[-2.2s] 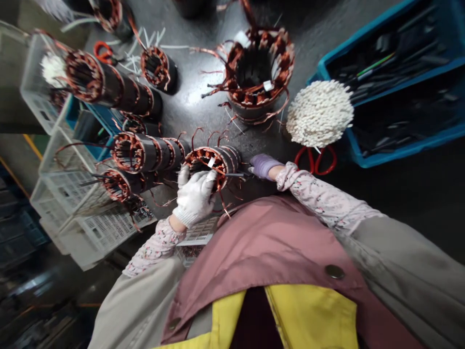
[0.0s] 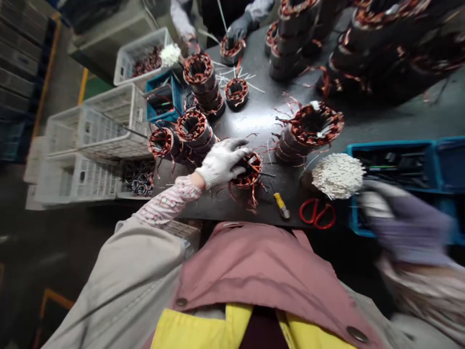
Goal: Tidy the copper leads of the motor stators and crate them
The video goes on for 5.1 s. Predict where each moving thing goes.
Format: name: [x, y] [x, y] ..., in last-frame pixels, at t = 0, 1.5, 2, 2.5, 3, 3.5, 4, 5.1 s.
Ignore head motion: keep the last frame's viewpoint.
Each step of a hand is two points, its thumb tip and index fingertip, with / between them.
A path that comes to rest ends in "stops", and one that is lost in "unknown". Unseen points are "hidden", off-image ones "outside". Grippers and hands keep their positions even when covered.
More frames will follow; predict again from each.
left hand: [239, 169]/[246, 152] [232, 181]/[232, 178] [250, 169]/[243, 181] [246, 193]/[249, 187] [215, 184]/[216, 183] [224, 183]/[227, 172] [236, 179]/[234, 177] [254, 176]/[247, 182]

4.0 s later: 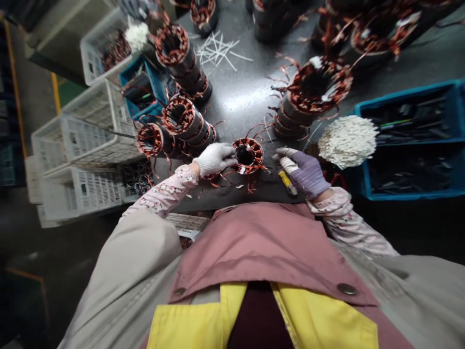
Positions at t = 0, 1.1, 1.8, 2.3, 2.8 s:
left hand: [237, 165]/[235, 164] [256, 159]/[249, 166] [248, 150]/[250, 150] [240, 140]/[248, 132] [251, 148]/[252, 146]

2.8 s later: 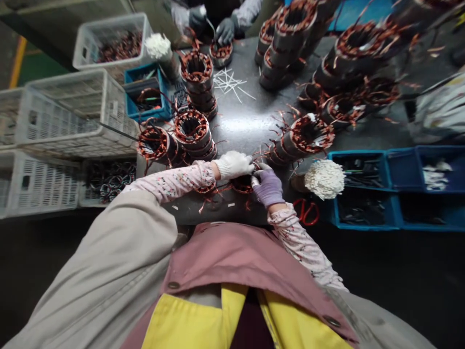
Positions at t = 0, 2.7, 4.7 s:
right hand: [252, 179]/[251, 176] [290, 188]/[296, 187] [249, 184]/[244, 182]

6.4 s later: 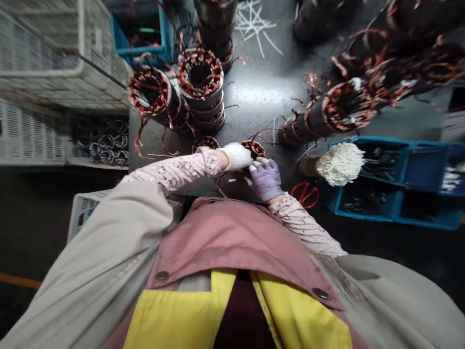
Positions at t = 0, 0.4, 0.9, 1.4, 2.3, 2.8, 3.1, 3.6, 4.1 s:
copper-wound motor stator: [251, 155] [247, 153] [246, 154] [249, 153] [186, 52] stops
yellow-handled screwdriver: [277, 183] [277, 183] [269, 163] hidden hidden hidden hidden [277, 181] [277, 181]
left hand: [243, 166]/[244, 165] [239, 169]/[237, 170] [240, 176]/[239, 174] [246, 173]/[246, 174] [190, 83]/[193, 81] [247, 161]/[248, 153] [245, 151]/[246, 147] [249, 159]/[247, 161] [243, 165]/[242, 161]
right hand: [246, 175]/[246, 166] [241, 167]/[236, 162] [280, 152]/[269, 147] [272, 141]/[264, 138] [263, 163]/[258, 159] [249, 162]/[245, 156] [253, 162]/[248, 156] [245, 169]/[247, 157] [244, 169]/[247, 154]

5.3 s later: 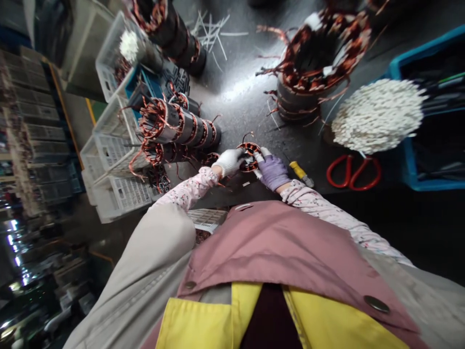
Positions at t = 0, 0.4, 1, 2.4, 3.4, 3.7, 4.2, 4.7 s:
copper-wound motor stator: [249, 157] [249, 156] [248, 157] [247, 157] [245, 163] [234, 159] [115, 165] hidden
left hand: [242, 162]/[247, 158] [245, 168]/[251, 164] [238, 157]/[237, 159] unknown
right hand: [256, 170]/[255, 153] [257, 170]/[255, 154] [257, 171]/[251, 162] [252, 168]/[251, 163] [243, 147]/[242, 147] [280, 152]/[273, 150] [263, 170]/[263, 162] [252, 178]/[251, 176]

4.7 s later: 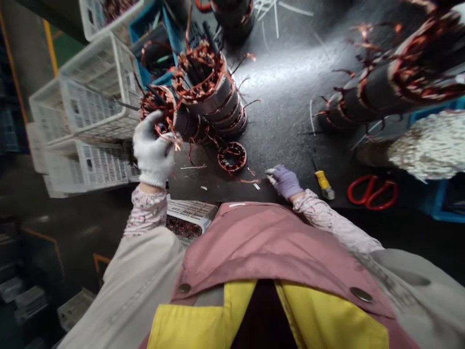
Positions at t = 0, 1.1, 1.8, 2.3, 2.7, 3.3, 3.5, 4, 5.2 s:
stack of copper-wound stators: [392, 85] [392, 85] [359, 93] [339, 98] [308, 136] [301, 136] [302, 146] [288, 158] [308, 155]
yellow-handled screwdriver: [323, 181] [323, 181] [323, 181] [323, 181] [313, 172] [332, 172] stops

